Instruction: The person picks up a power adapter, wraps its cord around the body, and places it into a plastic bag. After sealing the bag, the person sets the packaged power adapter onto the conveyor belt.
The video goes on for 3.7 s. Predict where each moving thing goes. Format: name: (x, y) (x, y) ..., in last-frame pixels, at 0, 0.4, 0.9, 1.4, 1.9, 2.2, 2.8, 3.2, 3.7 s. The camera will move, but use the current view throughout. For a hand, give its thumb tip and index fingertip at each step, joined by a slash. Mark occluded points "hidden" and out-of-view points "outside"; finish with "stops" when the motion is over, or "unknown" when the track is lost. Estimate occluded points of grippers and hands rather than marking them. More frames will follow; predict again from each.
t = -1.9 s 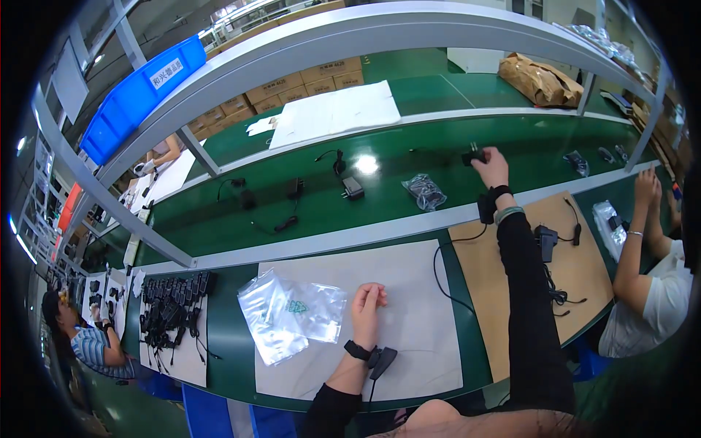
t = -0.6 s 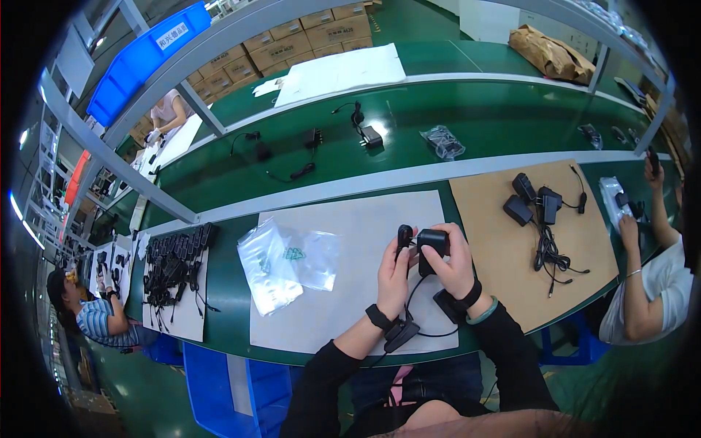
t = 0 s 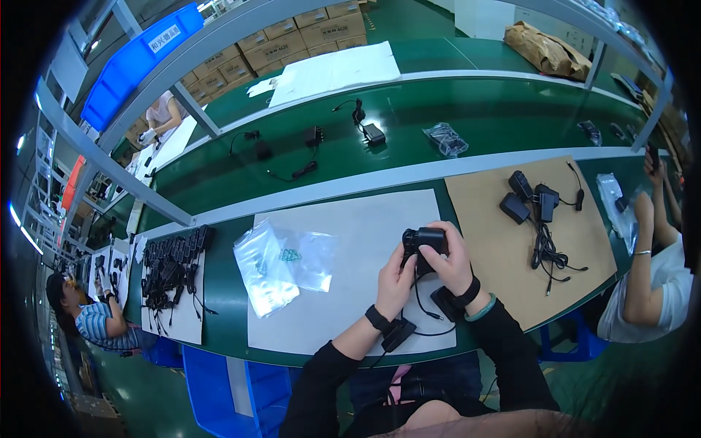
black power adapter with cord: (427, 242) (428, 239) (437, 227) (433, 231) (406, 234) (408, 241) (422, 230) (421, 228) (403, 253)
clear plastic bag: (309, 261) (309, 261) (309, 261) (309, 261) (309, 261) (309, 261) (304, 246) (321, 243) (386, 244)
left hand: (411, 259)/(405, 236) (414, 259)/(404, 230) (421, 265)/(413, 228) (406, 252)/(410, 250) (407, 252)/(410, 263) (416, 262)/(414, 266) (320, 269)/(315, 262) (321, 263)/(320, 263) (375, 242)/(377, 243)
right hand: (423, 246)/(431, 229) (425, 243)/(433, 224) (430, 231)/(433, 215) (433, 234)/(426, 218) (414, 247)/(413, 224) (411, 251)/(406, 242) (427, 230)/(423, 228) (427, 231)/(423, 226) (413, 266)/(402, 243)

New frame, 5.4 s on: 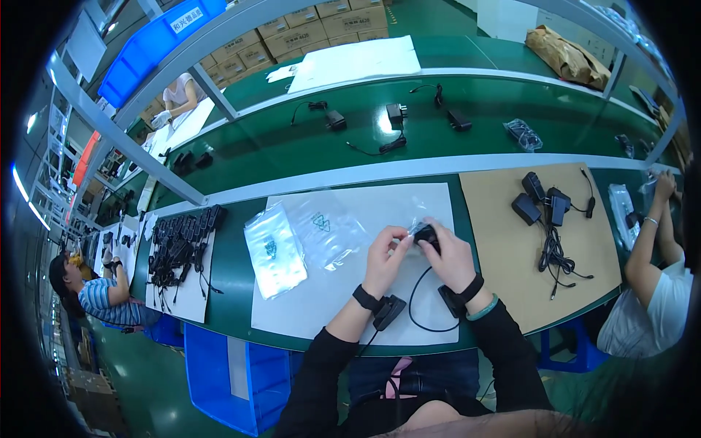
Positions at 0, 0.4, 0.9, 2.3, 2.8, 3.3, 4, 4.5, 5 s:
black power adapter with cord: (426, 237) (420, 235) (424, 231) (438, 226) (424, 239) (417, 241) (409, 236) (405, 240) (385, 230)
clear plastic bag: (417, 224) (419, 230) (422, 228) (435, 227) (421, 239) (414, 242) (418, 239) (416, 241) (400, 233)
left hand: (408, 237)/(408, 234) (429, 251)/(429, 246) (428, 252)/(430, 247) (424, 253)/(423, 251) (389, 237)/(383, 211) (411, 258)/(407, 235) (412, 251)/(408, 228) (419, 252)/(418, 233) (400, 236)/(399, 225)
right hand: (426, 244)/(429, 219) (429, 250)/(428, 227) (426, 238)/(426, 231) (443, 228)/(437, 220) (430, 245)/(426, 226) (426, 251)/(428, 230) (424, 249)/(427, 227) (426, 245)/(428, 232) (429, 249)/(422, 242)

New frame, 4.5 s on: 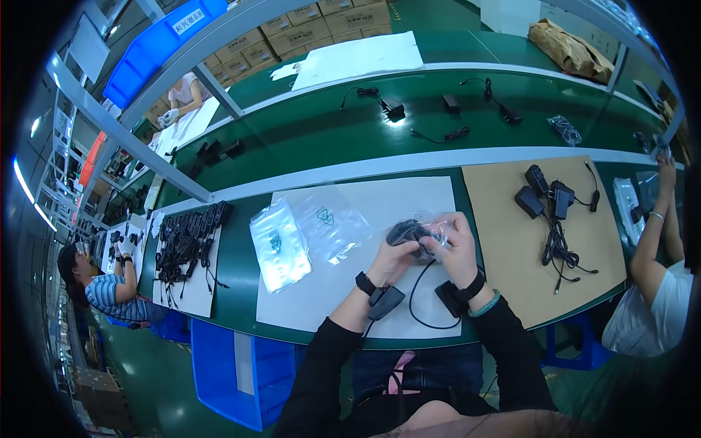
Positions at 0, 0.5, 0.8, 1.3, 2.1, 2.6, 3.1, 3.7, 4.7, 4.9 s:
black power adapter with cord: (406, 233) (389, 225) (391, 227) (417, 230) (419, 231) (427, 87) (480, 126) stops
clear plastic bag: (417, 234) (404, 228) (410, 232) (436, 233) (419, 231) (427, 87) (480, 126) stops
black power adapter with cord: (451, 103) (451, 103) (451, 103) (451, 103) (451, 103) (451, 103) (467, 84) (484, 61) (440, 229) (442, 230)
left hand: (421, 245)/(420, 226) (402, 229)/(401, 219) (394, 231)/(396, 220) (415, 242)/(408, 217) (413, 240)/(406, 217) (367, 220)/(372, 219) (393, 234)/(397, 237) (401, 228)/(399, 222) (415, 226)/(427, 211) (426, 233)/(429, 210)
right hand: (428, 238)/(430, 225) (430, 242)/(424, 235) (451, 228)/(443, 229) (454, 219)/(452, 218) (414, 256)/(418, 230) (420, 147)/(430, 134) (466, 107)/(476, 92) (499, 83)/(491, 84) (435, 238)/(443, 216) (437, 236)/(448, 214)

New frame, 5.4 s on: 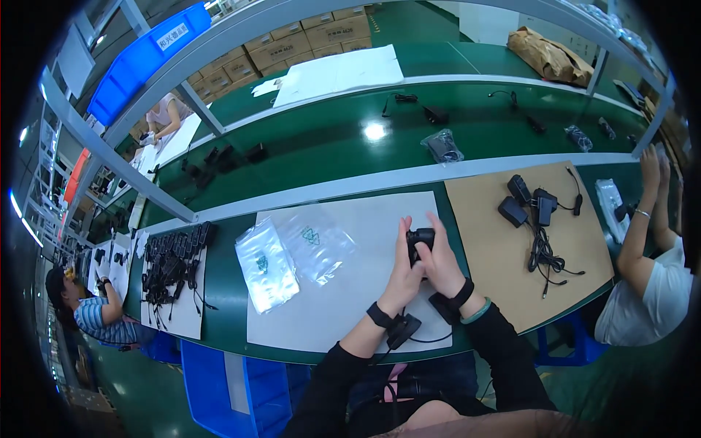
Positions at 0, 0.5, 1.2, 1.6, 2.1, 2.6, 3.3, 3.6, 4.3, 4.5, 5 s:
black power adapter with cord: (421, 242) (439, 236) (429, 228) (413, 236) (409, 247) (419, 251) (420, 240) (429, 244) (442, 240) (431, 261) (435, 238)
clear plastic bag: (320, 245) (320, 245) (320, 245) (320, 245) (320, 245) (320, 245) (322, 245) (360, 233) (399, 242) (408, 234) (400, 231)
left hand: (425, 254)/(402, 219) (414, 255)/(415, 232) (414, 251)/(416, 246) (413, 252)/(404, 249) (412, 256)/(398, 245) (419, 259)/(405, 251) (311, 243)/(309, 239) (339, 227)/(348, 228) (384, 245)/(382, 246) (397, 249)/(388, 253) (381, 238)/(376, 240)
right hand: (420, 245)/(432, 217) (435, 242)/(433, 216) (435, 235)/(430, 215) (424, 245)/(420, 221) (413, 268)/(410, 231) (419, 268)/(419, 246) (420, 249)/(418, 238) (429, 255)/(422, 242) (442, 257)/(435, 228) (442, 274)/(427, 248) (440, 252)/(436, 223)

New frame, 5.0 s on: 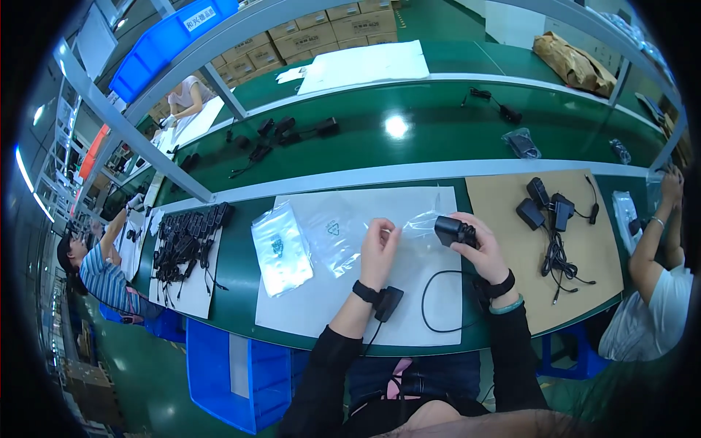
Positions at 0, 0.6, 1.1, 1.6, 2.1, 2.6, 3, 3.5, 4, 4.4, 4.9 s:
black power adapter with cord: (453, 232) (438, 244) (436, 251) (440, 236) (442, 225) (434, 233) (427, 233) (440, 227) (440, 229) (436, 232) (421, 244)
clear plastic bag: (418, 222) (421, 224) (413, 222) (421, 217) (425, 215) (426, 232) (425, 236) (434, 230) (432, 231) (433, 234) (422, 244)
left hand: (399, 228)/(393, 230) (413, 240)/(414, 238) (425, 247)/(424, 242) (431, 255)/(433, 246) (434, 258)/(436, 248) (391, 225)/(358, 193) (432, 256)/(419, 223) (422, 243)/(414, 216) (423, 249)/(419, 228) stops
right hand: (456, 247)/(455, 217) (439, 253)/(435, 235) (430, 260)/(432, 244) (444, 242)/(439, 222) (448, 235)/(446, 215) (444, 242)/(442, 220) (437, 246)/(436, 224) (441, 242)/(441, 220) (441, 242)/(443, 222) (441, 244)/(441, 225) (435, 257)/(433, 232)

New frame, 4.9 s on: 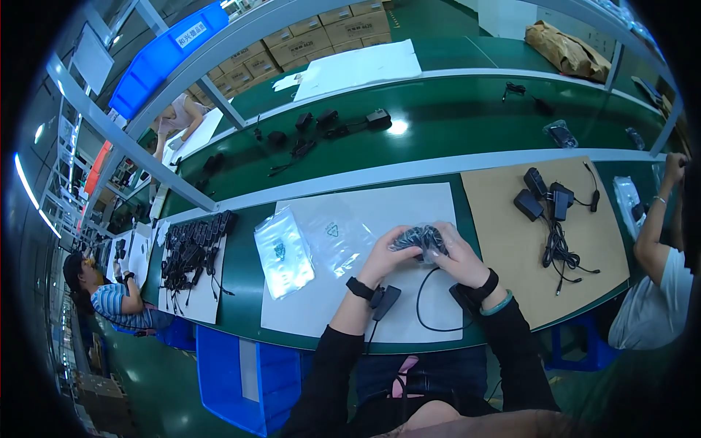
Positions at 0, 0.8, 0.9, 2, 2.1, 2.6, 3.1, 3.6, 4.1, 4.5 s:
black power adapter with cord: (418, 241) (392, 230) (387, 229) (402, 237) (398, 235) (403, 233) (422, 246) (470, 135) hidden hidden
clear plastic bag: (419, 241) (406, 231) (402, 229) (425, 234) (423, 231) (428, 228) (422, 246) (470, 135) hidden hidden
black power adapter with cord: (378, 119) (378, 119) (378, 119) (378, 119) (378, 119) (378, 119) (378, 119) (378, 119) (378, 119) (398, 79)
left hand: (418, 249)/(416, 230) (413, 237)/(413, 225) (410, 235)/(409, 223) (419, 245)/(411, 228) (419, 246)/(408, 224) (421, 243)/(406, 220) (422, 242)/(412, 214) (391, 229)/(395, 227) (392, 240)/(395, 239) (397, 234)/(401, 233)
right hand: (433, 253)/(429, 229) (430, 247)/(426, 231) (428, 248)/(424, 232) (473, 215)/(470, 206) (465, 219)/(464, 205) (485, 207)/(489, 199) (418, 263)/(423, 242) (462, 139)/(476, 125) (440, 122)/(432, 100) (443, 113)/(429, 90)

